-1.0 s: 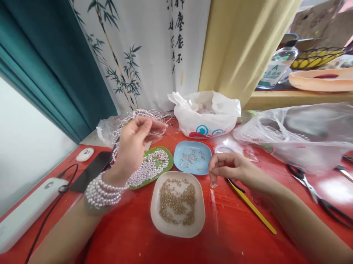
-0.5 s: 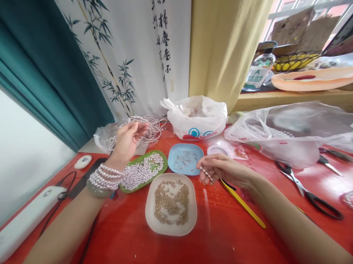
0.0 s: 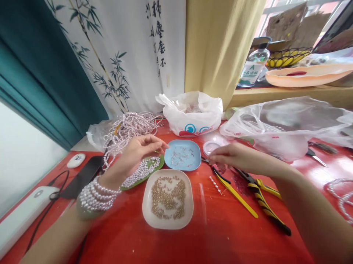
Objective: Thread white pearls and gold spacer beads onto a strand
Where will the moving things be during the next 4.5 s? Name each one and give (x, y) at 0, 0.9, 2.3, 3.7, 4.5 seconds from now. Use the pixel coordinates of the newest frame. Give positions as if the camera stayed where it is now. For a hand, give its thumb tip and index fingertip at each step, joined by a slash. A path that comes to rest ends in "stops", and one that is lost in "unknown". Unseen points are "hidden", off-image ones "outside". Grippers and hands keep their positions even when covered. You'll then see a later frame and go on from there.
short strand of pearls and gold beads on clear thread: (216, 185) (209, 177) hidden (214, 184) (213, 183)
left hand: (163, 144)/(164, 146) (166, 172)/(171, 177) (165, 174)/(172, 177) (174, 171)/(174, 172) (174, 172)/(174, 171)

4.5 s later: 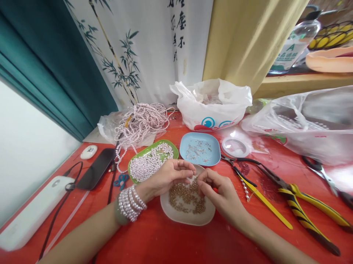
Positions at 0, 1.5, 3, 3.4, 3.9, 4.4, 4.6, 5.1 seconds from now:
left hand: (195, 173)/(194, 171) (160, 148)/(163, 149) (193, 170)/(193, 167) (193, 170)/(193, 168) (194, 173)/(194, 170) (197, 177)/(195, 174) (196, 174)/(197, 175) (188, 163)/(190, 165)
right hand: (200, 181)/(201, 190) (205, 177)/(203, 183) (200, 179)/(198, 189) (198, 180)/(198, 189) (198, 179)/(197, 188) (198, 177)/(197, 187) (197, 178)/(193, 176) (197, 177)/(196, 182)

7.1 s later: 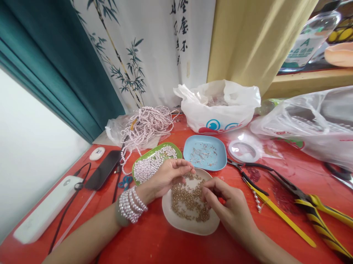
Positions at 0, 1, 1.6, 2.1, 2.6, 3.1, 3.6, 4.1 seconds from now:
short strand of pearls and gold beads on clear thread: (258, 202) (256, 201) (250, 201) (249, 201) (257, 202) stops
left hand: (193, 169)/(193, 170) (194, 171)/(193, 170) (162, 152)/(167, 152) (168, 152)/(170, 152) (192, 169)/(193, 165) stops
right hand: (204, 189)/(203, 198) (203, 185)/(202, 194) (207, 184)/(204, 184) (204, 184)/(202, 185) (203, 185)/(202, 196) stops

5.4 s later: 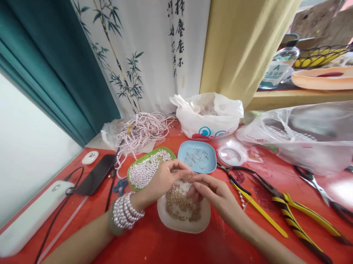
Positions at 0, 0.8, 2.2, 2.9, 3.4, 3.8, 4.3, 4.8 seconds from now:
short strand of pearls and gold beads on clear thread: (242, 200) (218, 178) (238, 196) (239, 197) (240, 197) (240, 198) (242, 197) (239, 193)
yellow tweezers: (264, 214) (264, 214) (250, 210) (281, 222) (277, 199) (281, 181) hidden hidden
large pliers with yellow and black handles: (283, 200) (283, 200) (283, 200) (286, 205) (285, 189) (294, 172) stops
black-handled scissors: (319, 188) (319, 188) (319, 188) (319, 188) (319, 188) outside (347, 196) (347, 196)
left hand: (191, 171)/(190, 174) (158, 125)/(158, 127) (174, 146)/(173, 150) (175, 147)/(174, 150) (175, 150)/(174, 153) (177, 154)/(176, 157) stops
right hand: (195, 183)/(190, 186) (212, 166)/(208, 171) (277, 225)/(267, 224) (316, 243)/(299, 234) (293, 207)/(278, 200) (281, 180)/(280, 180) (293, 220)/(279, 211) (288, 212)/(279, 213)

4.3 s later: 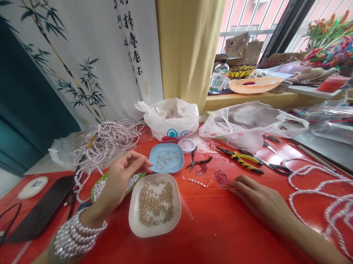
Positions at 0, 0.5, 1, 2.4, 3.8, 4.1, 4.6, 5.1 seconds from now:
short strand of pearls and gold beads on clear thread: (197, 182) (196, 180) (195, 180) (197, 199) (200, 182) (199, 183) stops
left hand: (145, 158)/(146, 161) (144, 157)/(144, 160) (145, 159)/(145, 162) (161, 168)/(162, 170) (156, 183)/(155, 188) (157, 180)/(158, 181) (155, 172)/(156, 174) (156, 172)/(156, 174)
right hand: (236, 189)/(229, 186) (233, 184)/(230, 187) (230, 174)/(228, 178) (165, 169)/(166, 175) (165, 177)/(165, 183) (165, 178)/(167, 183) (163, 186)/(164, 192) (163, 185)/(163, 191)

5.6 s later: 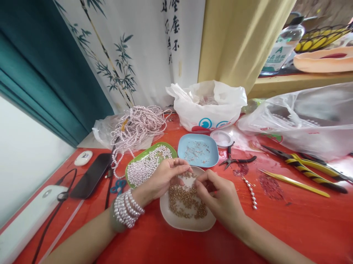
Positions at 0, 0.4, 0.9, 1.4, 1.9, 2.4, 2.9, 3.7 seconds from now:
left hand: (191, 167)/(190, 168) (191, 167)/(191, 169) (193, 169)/(190, 169) (187, 162)/(185, 159) (168, 153)/(173, 153) (169, 154)/(172, 155) (183, 157)/(181, 156) (189, 162)/(190, 163)
right hand: (198, 183)/(199, 190) (198, 184)/(199, 190) (199, 182)/(199, 189) (198, 175)/(198, 183) (202, 172)/(200, 180) (198, 176)/(197, 183) (198, 175)/(199, 185) (197, 175)/(200, 185)

